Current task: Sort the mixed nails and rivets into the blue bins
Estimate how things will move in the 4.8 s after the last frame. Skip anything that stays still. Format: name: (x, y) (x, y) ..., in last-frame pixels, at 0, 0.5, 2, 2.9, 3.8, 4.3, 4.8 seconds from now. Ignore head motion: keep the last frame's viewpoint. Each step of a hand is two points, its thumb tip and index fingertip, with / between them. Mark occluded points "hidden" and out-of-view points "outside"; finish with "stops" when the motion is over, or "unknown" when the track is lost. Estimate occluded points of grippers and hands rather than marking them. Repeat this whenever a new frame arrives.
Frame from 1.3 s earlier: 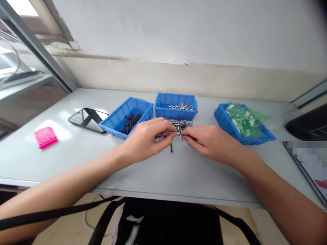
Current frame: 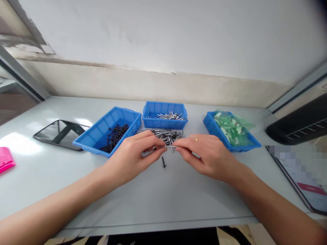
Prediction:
silver blind rivet: (170, 146) (167, 149) (170, 151) (144, 107) hidden hidden hidden
left hand: (163, 150)/(163, 152) (162, 152)/(164, 151) (163, 153)/(167, 153) (130, 117)/(132, 115) (156, 150)/(156, 148) (160, 156)/(161, 153) (160, 167)/(158, 171)
right hand: (180, 151)/(174, 149) (175, 152)/(172, 154) (176, 153)/(175, 156) (180, 150)/(173, 146) (176, 156)/(171, 155) (183, 135)/(178, 130) (182, 135)/(173, 128)

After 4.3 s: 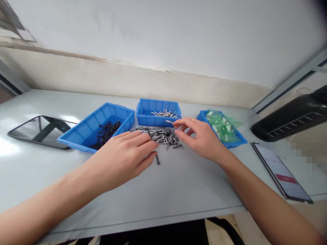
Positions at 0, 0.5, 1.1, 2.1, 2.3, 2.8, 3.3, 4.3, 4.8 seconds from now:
black screw: (157, 160) (158, 163) hidden (162, 144) (163, 142) hidden hidden (162, 140) (162, 140)
left hand: (155, 153)/(155, 150) (154, 164)/(152, 168) (152, 167)/(150, 171) (155, 148)/(160, 148) (156, 147)/(161, 144) (156, 148)/(160, 144) (157, 146)/(158, 146) (153, 144)/(158, 139) (155, 144)/(157, 141)
right hand: (177, 133)/(172, 127) (176, 132)/(167, 126) (168, 123)/(168, 128) (168, 143)/(163, 144) (168, 142)/(166, 143) (168, 144)/(165, 145) (167, 141)/(164, 140) (167, 145)/(164, 147) (166, 147)/(165, 146)

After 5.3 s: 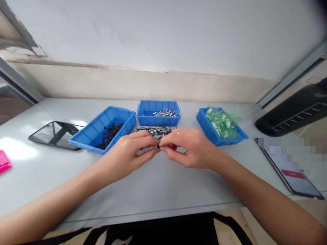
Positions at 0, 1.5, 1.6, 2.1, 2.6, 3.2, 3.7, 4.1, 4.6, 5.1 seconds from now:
black screw: (158, 146) (159, 142) (159, 138) (159, 146) (159, 144) (159, 142) (158, 145) (156, 138) (111, 121) hidden
left hand: (157, 149)/(158, 152) (154, 147)/(156, 146) (152, 145)/(154, 143) (154, 150)/(161, 146) (154, 150)/(161, 145) (154, 147)/(157, 145) (155, 149)/(158, 148) (153, 142)/(155, 140) (115, 122)/(105, 129) (128, 125)/(125, 126)
right hand: (166, 148)/(163, 149) (168, 144)/(166, 147) (169, 142)/(166, 144) (162, 150)/(161, 150) (162, 148)/(160, 149) (169, 141)/(166, 143) (167, 147)/(165, 151) (168, 141)/(163, 137) (167, 142)/(164, 140) (165, 144)/(162, 144)

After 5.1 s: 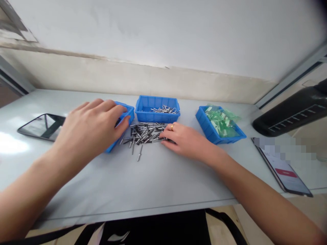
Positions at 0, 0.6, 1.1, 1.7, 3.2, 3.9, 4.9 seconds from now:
left hand: (126, 120)/(122, 122) (151, 152)/(149, 152) (150, 152)/(144, 155) (148, 164)/(143, 169) (150, 143)/(155, 142) (149, 138)/(153, 138) (150, 142)/(152, 144)

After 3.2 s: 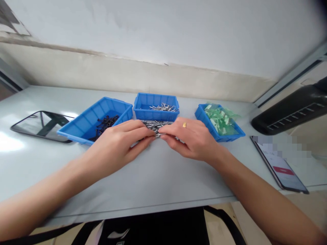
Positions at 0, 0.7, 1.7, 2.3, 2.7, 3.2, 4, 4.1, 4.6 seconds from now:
right hand: (164, 138)/(161, 136) (161, 138)/(160, 139) (164, 136)/(161, 135) (159, 142)/(159, 142) (162, 140)/(160, 141) (161, 140)/(162, 141) (164, 143)/(162, 141) (165, 142)/(163, 142) (160, 145)/(160, 146)

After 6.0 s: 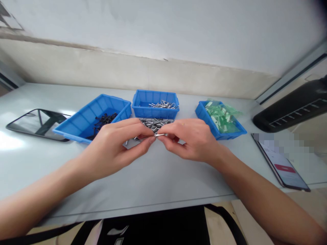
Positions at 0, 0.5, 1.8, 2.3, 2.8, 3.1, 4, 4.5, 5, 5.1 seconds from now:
silver blind rivet: (159, 135) (159, 136) (156, 128) (159, 123) (158, 125) (158, 124) (159, 124) (159, 125) (156, 122) (156, 122)
left hand: (149, 142)/(150, 145) (149, 141)/(151, 144) (141, 131)/(143, 131) (143, 129)/(144, 132) (142, 127)/(144, 129) (142, 127)/(143, 129) (143, 127)/(143, 129) (142, 127)/(144, 129) (140, 126)/(140, 129) (138, 125)/(140, 128)
right hand: (161, 139)/(160, 138) (161, 139)/(160, 139) (165, 132)/(163, 133) (170, 124)/(167, 123) (168, 130)/(166, 129) (171, 129)/(168, 129) (175, 127)/(172, 129) (176, 128)/(172, 129) (173, 127)/(169, 127) (172, 128)/(168, 127)

